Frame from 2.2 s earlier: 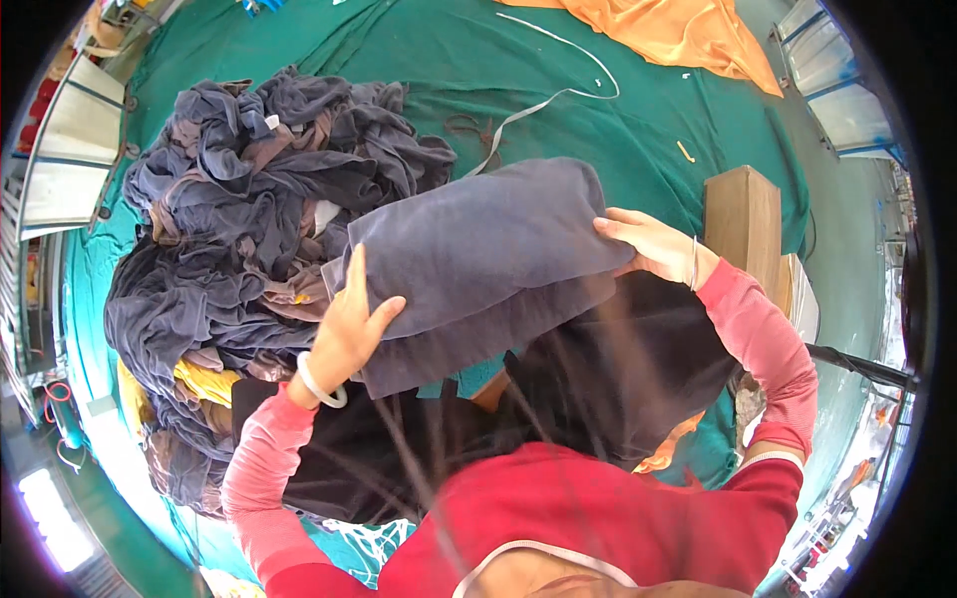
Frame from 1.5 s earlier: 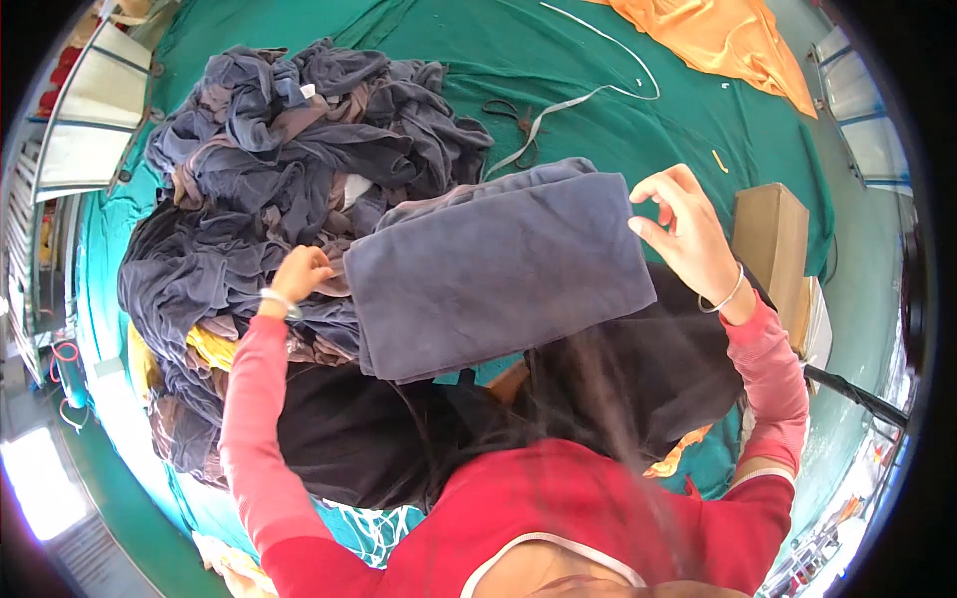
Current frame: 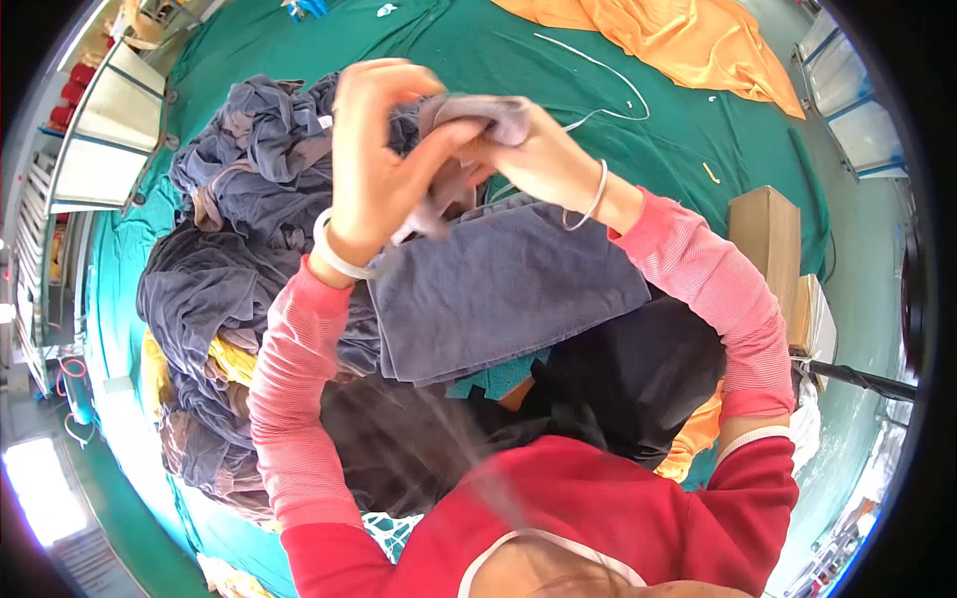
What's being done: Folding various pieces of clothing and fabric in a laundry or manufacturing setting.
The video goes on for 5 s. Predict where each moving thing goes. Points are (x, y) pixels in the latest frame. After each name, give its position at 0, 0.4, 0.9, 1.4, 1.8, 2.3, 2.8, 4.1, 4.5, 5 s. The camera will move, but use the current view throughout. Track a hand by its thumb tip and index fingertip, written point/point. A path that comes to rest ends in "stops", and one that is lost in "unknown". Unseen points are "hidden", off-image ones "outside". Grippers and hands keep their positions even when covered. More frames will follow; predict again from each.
mauve towel with logo: (456, 157) (388, 134) (481, 140) (494, 127) (507, 125) (550, 322) (520, 229) (490, 272) stops
blue-gray towel: hidden hidden hidden hidden hidden hidden hidden (343, 248) (384, 125) (496, 142)
left hand: (478, 154)/(458, 98) (368, 108)/(386, 98) (389, 223)/(406, 157) (309, 129)/(325, 105) (305, 121)/(304, 86) (326, 433)/(331, 427) (398, 275)/(393, 230) (341, 244)/(336, 231) (340, 120)/(360, 97) (404, 229)/(421, 181)
right hand: (449, 165)/(440, 153) (462, 159)/(472, 50) (574, 68)/(547, 65) (676, 70)/(657, 59) (712, 75)/(698, 62) (767, 314)/(763, 296) (648, 195)/(634, 169) (555, 328)/(510, 254) (526, 202)/(515, 133) (556, 89)/(542, 77)

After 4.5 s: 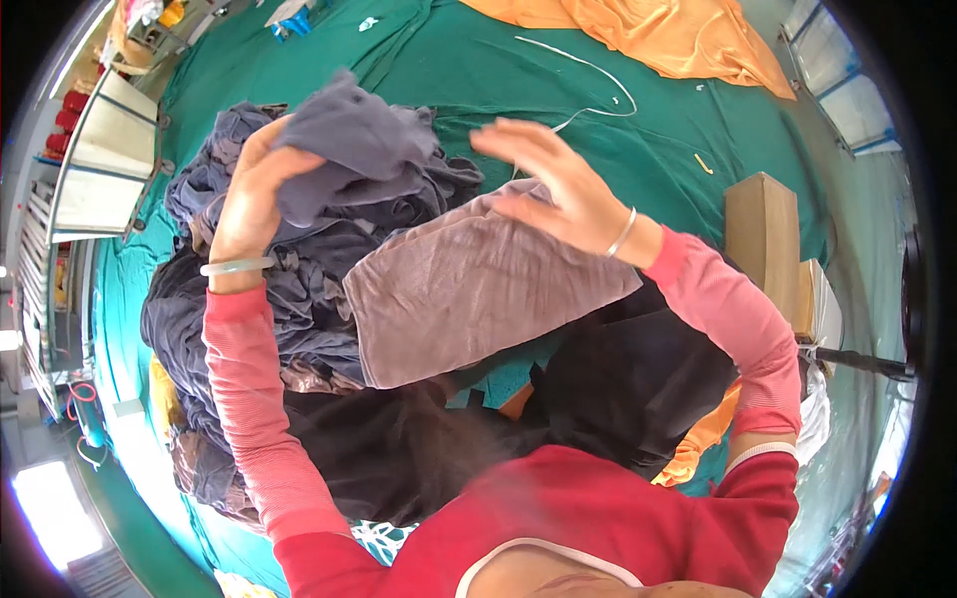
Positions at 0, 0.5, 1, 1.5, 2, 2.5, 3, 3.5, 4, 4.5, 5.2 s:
blue-gray towel: (356, 149) (490, 152) (486, 111) (501, 99) (484, 79) (462, 106) (703, 158) (515, 252) (496, 275) (464, 289) (464, 289)
left hand: (312, 149)/(331, 124) (382, 251)/(399, 201) (282, 118)/(355, 92) (230, 106)/(250, 95) (219, 125)/(226, 98) (242, 143)/(239, 123) (208, 374)/(214, 356) (374, 310)/(348, 269) (349, 360)/(346, 325) (391, 271)/(393, 238) (278, 261)/(277, 259)
right hand: (502, 216)/(485, 147) (523, 99)/(510, 87) (590, 38)/(573, 30) (670, 24)/(648, 7) (687, 24)/(675, 1) (656, 38)/(644, 19) (811, 179)/(785, 147) (623, 199)/(609, 170) (614, 259)/(608, 219) (568, 310)/(543, 229) (554, 309)/(523, 232)

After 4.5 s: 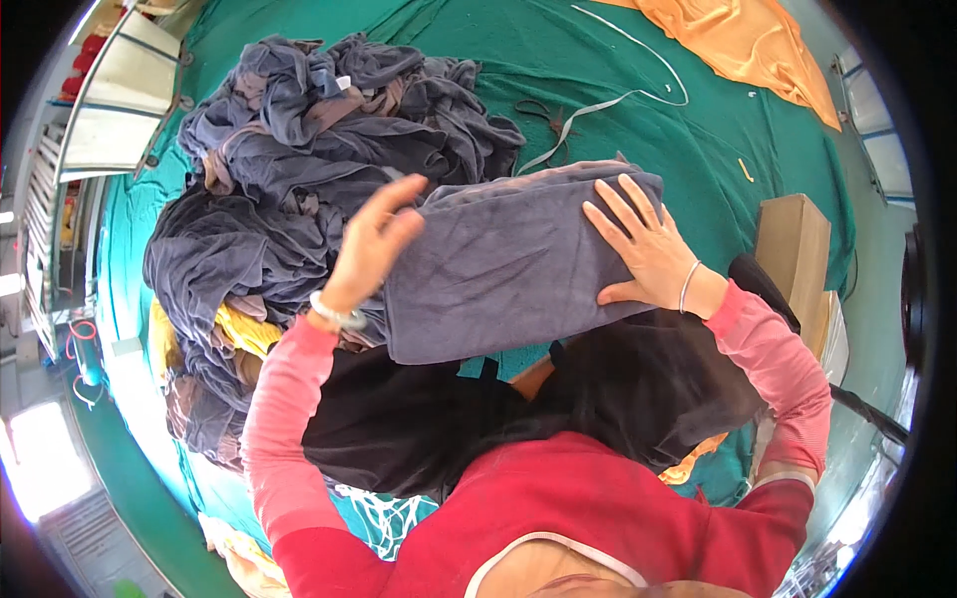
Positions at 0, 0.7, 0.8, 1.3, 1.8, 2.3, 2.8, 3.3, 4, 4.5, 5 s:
blue-gray towel: hidden (321, 195) (291, 179) (382, 67) (441, 112) (442, 77) (480, 85) (498, 73) (537, 244) (526, 259) (525, 308)
left hand: (416, 232)/(422, 196) (290, 211)/(288, 209) (265, 181)/(272, 176) (271, 79)/(324, 27) (444, 115)/(454, 96) (271, 88)/(322, 66) (230, 98)/(251, 98) (239, 109)/(260, 84) (356, 257)/(350, 234) (364, 324)/(368, 261) (471, 326)/(442, 230)
right hand: (601, 297)/(587, 208) (589, 294)/(569, 208) (582, 282)/(559, 193) (422, 177)/(419, 133) (495, 58)/(462, 50) (585, 5)/outside (703, 1)/outside (745, 40)/(726, 23) (700, 178)/(683, 164) (656, 266)/(655, 189) (647, 323)/(605, 224)

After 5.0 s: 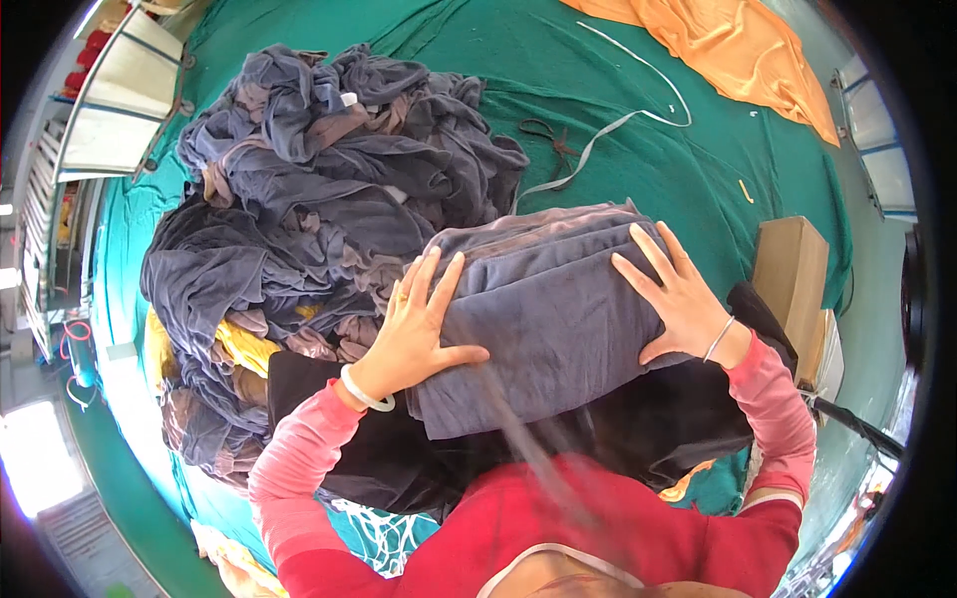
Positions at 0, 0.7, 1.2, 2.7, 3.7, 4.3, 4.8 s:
blue-gray towel: (538, 341) (536, 305) stops
blue-gray towel: hidden (324, 194) (380, 168) (489, 97) (543, 94) (588, 357) (549, 221)
left hand: (480, 352)/(455, 255) (310, 199)/(305, 184) (349, 139)/(357, 121) (276, 116)/(305, 67) (282, 144)/(264, 114) (342, 503)/(353, 507) (428, 275)/(407, 229)
right hand: (651, 352)/(615, 256) (639, 333)/(608, 233) (619, 271)/(599, 175) (705, 53)/(651, 36) (774, 99)/(767, 53) (821, 409)/(827, 385) (680, 232)/(672, 203)

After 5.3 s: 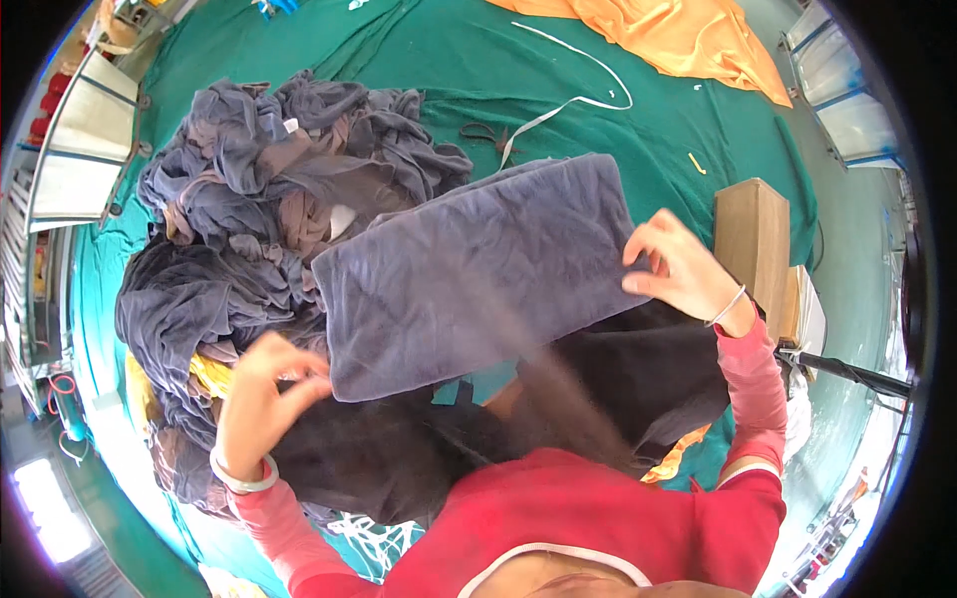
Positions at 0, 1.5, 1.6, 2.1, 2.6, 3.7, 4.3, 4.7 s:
blue-gray towel: hidden (237, 305) (267, 306) (296, 293) (387, 143) (394, 138) (411, 114) (471, 239)
left hand: (329, 390)/(322, 369) (305, 290)/(289, 286) (334, 286)/(319, 282) (312, 239)/(311, 239) (420, 169)/(408, 126) (259, 150)/(307, 123) (208, 157)/(226, 131) (219, 388)/(238, 371)

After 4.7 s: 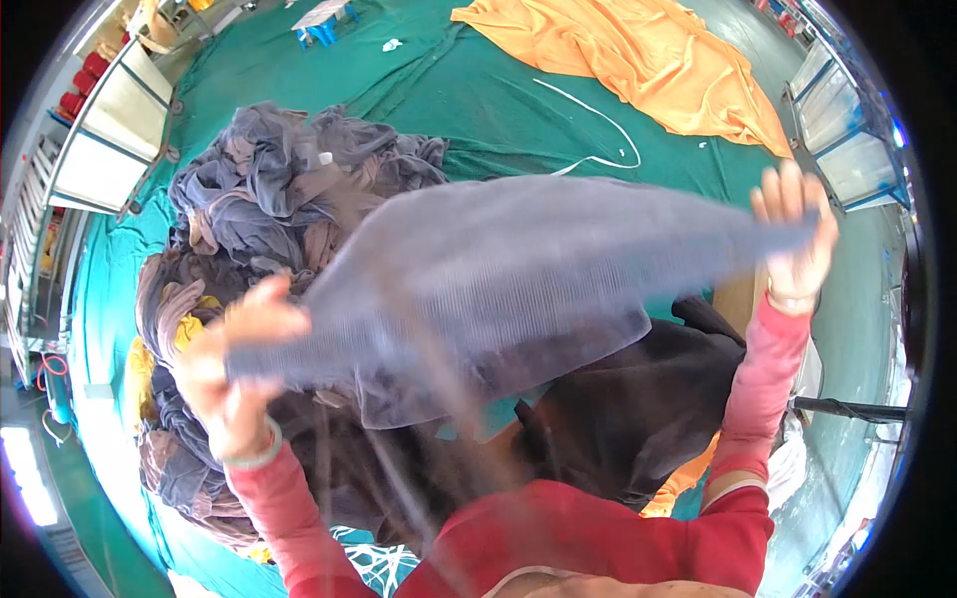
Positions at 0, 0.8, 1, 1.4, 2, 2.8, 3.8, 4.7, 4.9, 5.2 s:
blue-gray towel: (516, 269) (510, 245) (495, 304) (490, 322) (490, 322) (490, 322) (490, 322) (490, 322) (490, 322) hidden
blue-gray towel: hidden hidden hidden hidden (300, 319) (387, 139) (454, 157) (518, 285) (520, 273) (496, 285)
left hand: (266, 376)/(285, 364) (371, 301)/(380, 259) (356, 402)/(358, 370) (460, 350)/(436, 265) (342, 306)/(332, 280) (227, 131)/(318, 63) (268, 182)/(273, 154) (371, 286)/(348, 260) (419, 312)/(387, 248) (360, 340)/(365, 299)
right hand: (824, 210)/(805, 218) (678, 223)/(670, 183) (655, 316)/(642, 302) (553, 320)/(534, 248) (550, 336)/(531, 258) (485, 242)/(478, 202) (654, 94)/(633, 73) (664, 221)/(653, 178) (637, 259)/(630, 210) (642, 273)/(637, 220)

